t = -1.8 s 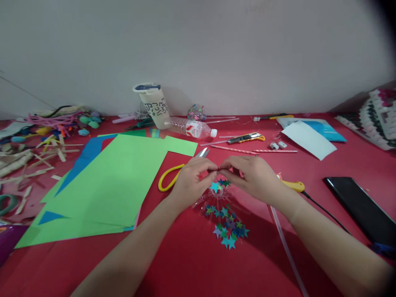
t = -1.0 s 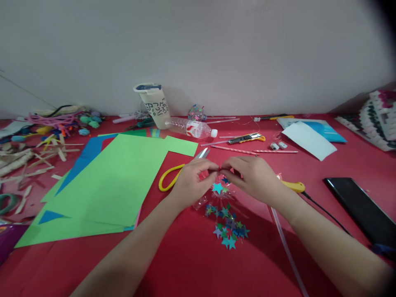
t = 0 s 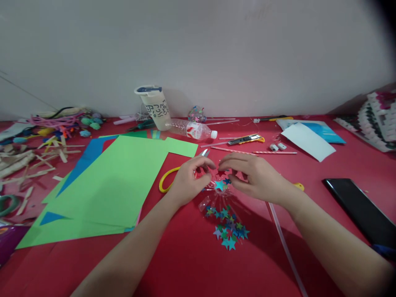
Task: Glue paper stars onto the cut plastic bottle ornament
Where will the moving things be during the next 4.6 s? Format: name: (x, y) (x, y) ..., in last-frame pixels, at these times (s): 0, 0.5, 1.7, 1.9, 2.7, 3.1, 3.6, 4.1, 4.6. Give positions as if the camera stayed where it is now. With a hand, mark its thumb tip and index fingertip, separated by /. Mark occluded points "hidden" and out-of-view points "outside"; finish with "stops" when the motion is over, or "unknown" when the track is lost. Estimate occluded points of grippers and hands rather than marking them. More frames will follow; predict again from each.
cut clear plastic bottle ornament with stars: (219, 186) (228, 174) stops
left hand: (209, 174)/(217, 170) (206, 165)/(212, 166) (237, 192)/(232, 194) (250, 210)/(244, 218) (292, 272)/(274, 257) (289, 271)/(273, 262) (265, 236)/(265, 230) (244, 215)/(249, 218) (236, 209)/(234, 220)
right hand: (234, 177)/(220, 173) (247, 154)/(240, 161) (255, 188)/(250, 194) (266, 219)/(260, 221) (281, 253)/(289, 251) (271, 253)/(278, 248) (277, 238)/(271, 227) (266, 220)/(260, 216) (256, 214)/(251, 207)

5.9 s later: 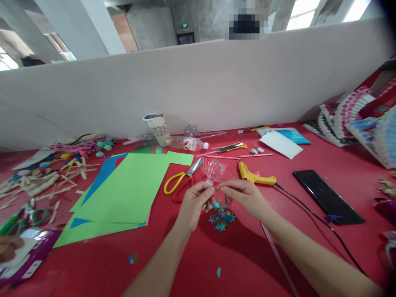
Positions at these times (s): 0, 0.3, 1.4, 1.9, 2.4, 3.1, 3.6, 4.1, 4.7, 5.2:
cut clear plastic bottle ornament with stars: (213, 172) (213, 172) (209, 186) (210, 188) (213, 187) (220, 186) (218, 182) (220, 185) (215, 188) (222, 175)
left hand: (213, 188)/(212, 196) (198, 179)/(199, 187) (215, 194)/(209, 183) unknown
right hand: (222, 187)/(218, 189) (230, 171)/(230, 168) (238, 197)/(236, 190) (230, 199)/(228, 191) (234, 195)/(227, 187) (229, 184)/(230, 186) (228, 191)/(226, 191) (224, 203)/(226, 214) (221, 201)/(219, 205) (230, 175)/(230, 177)

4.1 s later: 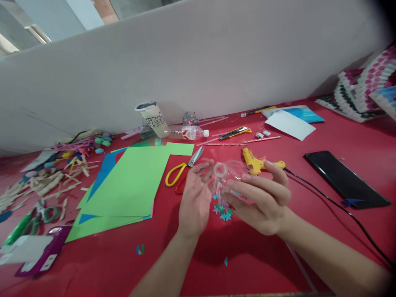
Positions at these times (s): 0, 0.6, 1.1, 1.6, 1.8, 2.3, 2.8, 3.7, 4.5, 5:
cut clear plastic bottle ornament with stars: (221, 177) (216, 180) (224, 164) (219, 169) (217, 170) (217, 170) (221, 167) (226, 160) (226, 157) (210, 128)
left hand: (203, 181)/(206, 167) (205, 180)/(215, 169) (214, 163)/(212, 163) (217, 178)/(218, 182) (215, 183)/(219, 183) (218, 177)/(219, 183) (221, 176)/(221, 171) (221, 163)/(223, 156) (221, 168)/(217, 156) (214, 148)/(158, 130)
right hand: (227, 195)/(229, 207) (223, 194)/(222, 198) (232, 163)/(233, 166) (224, 179)/(222, 179) (225, 179)/(223, 180) (225, 181)/(221, 183) (226, 173)/(226, 175) (228, 165)/(231, 167) (232, 158)/(237, 163) (237, 133)/(243, 140)

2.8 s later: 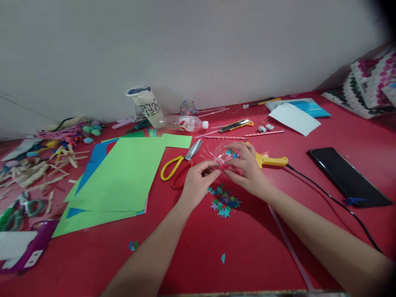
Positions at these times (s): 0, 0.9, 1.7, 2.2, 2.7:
cut clear plastic bottle ornament with stars: (221, 162) (226, 154) (226, 152) (213, 117) (231, 116)
left hand: (220, 172)/(221, 166) (221, 157)/(224, 150) (221, 163)/(217, 150) (216, 141)/(149, 117) (228, 138)/(217, 123)
right hand: (226, 169)/(226, 170) (228, 159)/(231, 162) (233, 152)/(238, 158) (248, 124)/(254, 132) (278, 118)/(277, 117)

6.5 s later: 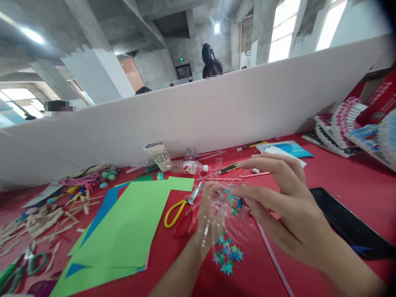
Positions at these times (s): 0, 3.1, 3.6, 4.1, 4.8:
cut clear plastic bottle ornament with stars: (220, 202) (209, 188) stops
right hand: (255, 194)/(235, 192) (231, 200)/(222, 192) (226, 203)/(219, 196) (234, 196)/(225, 202) (232, 201)/(228, 194)

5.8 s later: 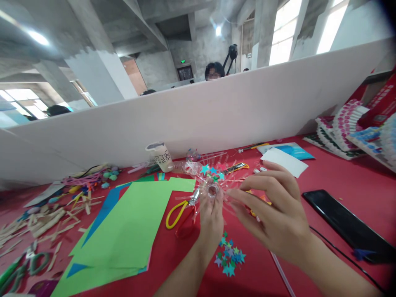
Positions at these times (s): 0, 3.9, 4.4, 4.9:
cut clear plastic bottle ornament with stars: (212, 188) hidden hidden (219, 198)
right hand: (237, 200)/(231, 195) (242, 180)/(237, 179) (246, 172)/(243, 177) (238, 193)/(227, 181)

